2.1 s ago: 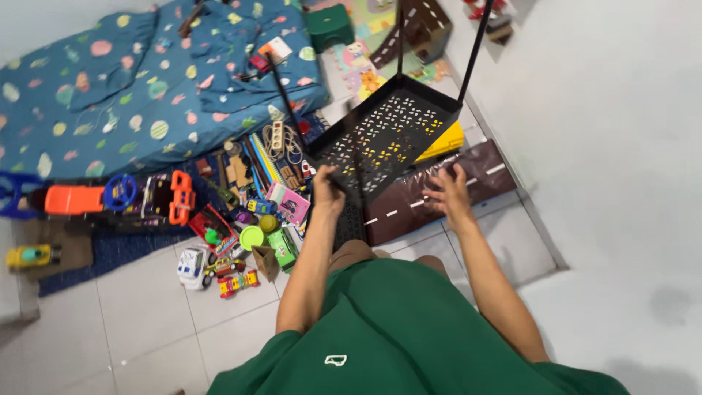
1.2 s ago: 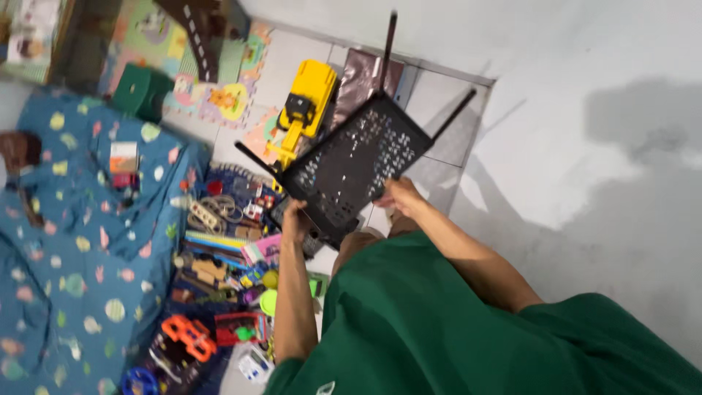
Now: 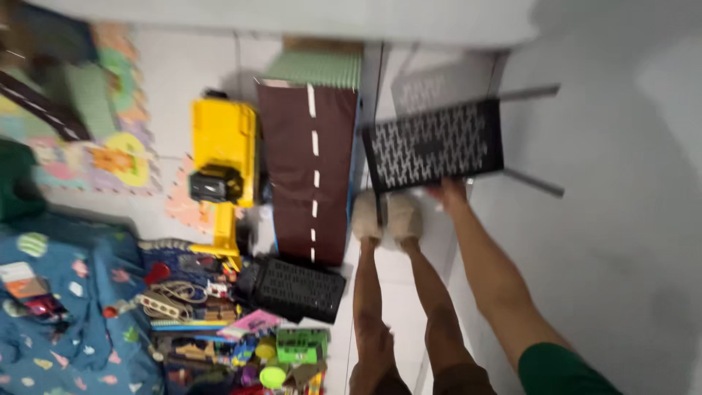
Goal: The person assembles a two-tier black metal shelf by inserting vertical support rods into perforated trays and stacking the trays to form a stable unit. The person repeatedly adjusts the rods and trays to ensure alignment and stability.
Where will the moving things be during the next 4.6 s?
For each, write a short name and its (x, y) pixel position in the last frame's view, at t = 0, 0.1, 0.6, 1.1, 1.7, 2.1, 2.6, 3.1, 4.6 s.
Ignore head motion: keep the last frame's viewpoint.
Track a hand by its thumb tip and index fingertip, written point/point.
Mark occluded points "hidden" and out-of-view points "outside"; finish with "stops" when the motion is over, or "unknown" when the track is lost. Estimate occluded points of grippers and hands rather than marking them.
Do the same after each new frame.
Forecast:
black perforated tray with four rods: (432, 145) (436, 132) (433, 122) (434, 129) (415, 118) stops
black perforated tray: (298, 290) (298, 290) (298, 290) (298, 290) (298, 290) (298, 290) (298, 290) (291, 304) (451, 163)
left hand: (387, 322)/(383, 317) (401, 307)/(399, 303) (411, 267)/(411, 263) (412, 273)/(413, 271) (378, 288)/(376, 287) (341, 329)/(335, 330) (293, 316)/(286, 322) (296, 327)/(297, 329) (348, 175)/(367, 170)
right hand: (441, 173)/(437, 169) (440, 154)/(435, 152) (434, 132)/(430, 131) (434, 135)/(429, 137) (390, 250)/(394, 248) (380, 239)/(382, 237) (360, 284)/(360, 283) (371, 297)/(372, 296) (530, 221)/(517, 214)

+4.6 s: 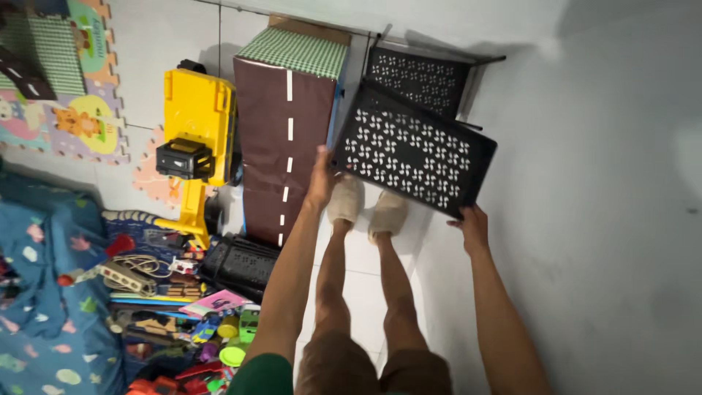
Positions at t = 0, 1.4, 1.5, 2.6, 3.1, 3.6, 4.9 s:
black perforated tray: (412, 149) (432, 126) (430, 118) (417, 114) (413, 116) (409, 116) (405, 118)
left hand: (325, 148)/(342, 145) (348, 66)/(351, 65) (358, 51)/(360, 51) (378, 46)/(374, 48) (376, 46)/(372, 49) (379, 47)/(377, 53) (374, 51)/(374, 55)
right hand: (464, 206)/(456, 199) (469, 170)/(465, 165) (468, 153)/(464, 147) (454, 148)/(452, 141) (466, 114)/(475, 113) (488, 98)/(475, 99) (484, 98)/(473, 102)

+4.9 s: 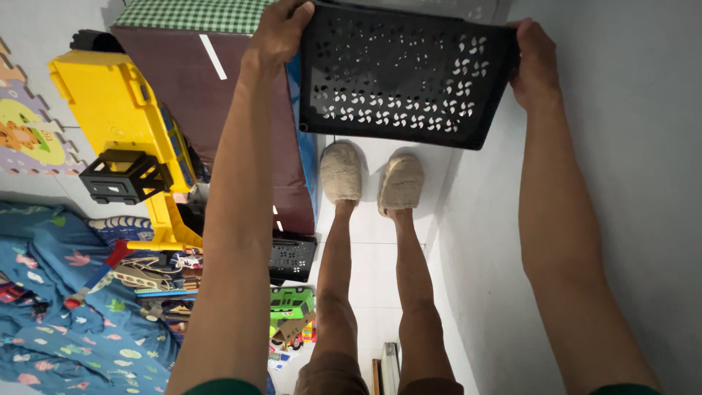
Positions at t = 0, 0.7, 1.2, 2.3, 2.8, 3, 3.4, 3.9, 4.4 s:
black perforated tray with four rods: (373, 53) (373, 53) (373, 53) (398, 127) (395, 134) (396, 133) (394, 131) (393, 133) (392, 138)
black perforated tray: (401, 77) (400, 77) (412, 93) (410, 228) stops
left hand: (307, 6)/(313, 9) (311, 5)/(313, 9) (314, 27)/(311, 19) (309, 198)/(307, 193) (309, 200)/(308, 197) stops
right hand: (529, 21)/(508, 30) (530, 33)/(502, 37) (541, 32)/(511, 42) (523, 212)/(510, 185) (523, 201)/(509, 182) (525, 203)/(515, 182) (525, 198)/(510, 180) (522, 195)/(507, 181) (521, 190)/(507, 182)

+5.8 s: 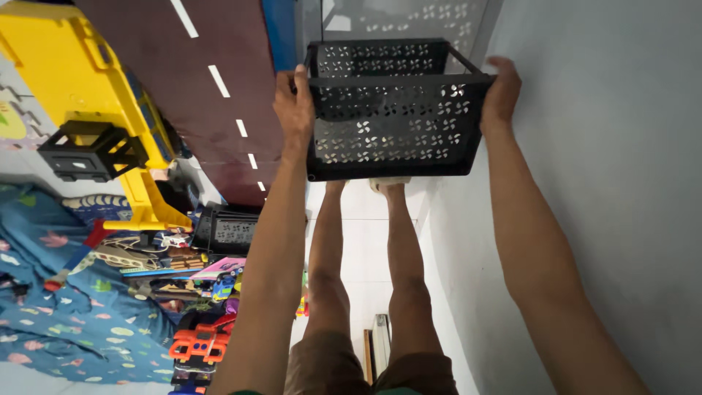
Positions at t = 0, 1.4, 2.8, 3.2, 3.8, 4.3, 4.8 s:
black perforated tray: (395, 126) (408, 108) (402, 106) (400, 110) (399, 111) (403, 113) (401, 117)
left hand: (294, 74)/(299, 81) (322, 152)/(322, 144) (298, 126)/(310, 134) (299, 124)/(310, 135) (302, 125)/(312, 138) (304, 121)/(312, 131) (298, 51)/(311, 60)
right hand: (503, 67)/(487, 66) (474, 145)/(467, 145) (467, 136)/(466, 136) (510, 70)/(498, 72) (511, 60)/(492, 56) (514, 64)/(496, 59) (508, 66)/(489, 67)

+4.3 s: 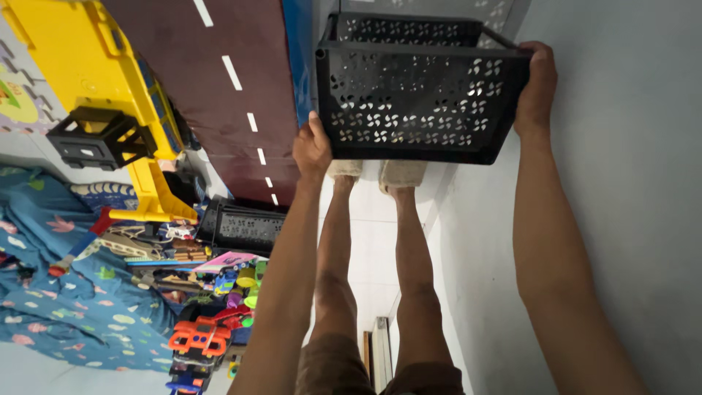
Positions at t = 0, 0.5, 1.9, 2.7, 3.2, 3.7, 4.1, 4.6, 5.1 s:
black perforated tray with four rods: (406, 42) (406, 42) (402, 49) (387, 73) hidden hidden hidden hidden hidden
black perforated tray: (417, 104) (416, 108) (415, 114) (415, 176) outside hidden hidden hidden hidden
left hand: (312, 110)/(320, 120) (308, 32)/(321, 44) (311, 114)/(321, 130) (280, 216)/(294, 201) outside unknown
right hand: (541, 53)/(521, 48) (533, 56)/(511, 57) (494, 123)/(484, 137) (520, 175)/(511, 187) unknown

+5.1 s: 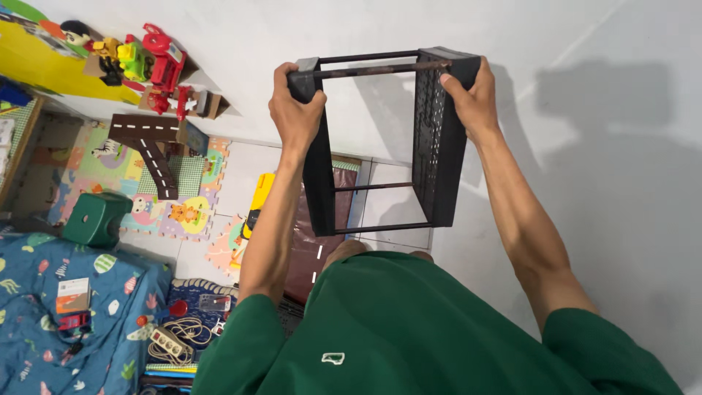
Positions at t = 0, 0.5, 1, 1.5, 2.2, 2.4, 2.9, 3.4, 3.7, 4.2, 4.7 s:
black perforated tray with four rods: (314, 148) (317, 93) (321, 80) (304, 99) (403, 203) (400, 217) (397, 224) (392, 236) (390, 234) (391, 232) (394, 228)
black perforated tray: (441, 137) (472, 79) (496, 42) (465, 73) (474, 78) (456, 90) (414, 107) (413, 123) (415, 122) stops
left hand: (317, 92)/(295, 67) (287, 95)/(279, 67) (320, 125)/(281, 76) (326, 155)/(279, 114) (409, 95)/(424, 100) (411, 96)/(421, 114) (340, 113)/(359, 135) (368, 130)/(351, 90) (367, 130)/(359, 93) (363, 143)/(362, 93) (368, 139)/(357, 94)
right hand: (444, 78)/(457, 62) (470, 99)/(485, 84) (485, 119)/(511, 102) (477, 97)/(492, 67) (458, 106)/(467, 60) (447, 117)/(453, 72) (473, 103)/(457, 95) (473, 120)/(456, 114) (477, 128)/(458, 120) (482, 133)/(465, 124) (495, 111)/(466, 114)

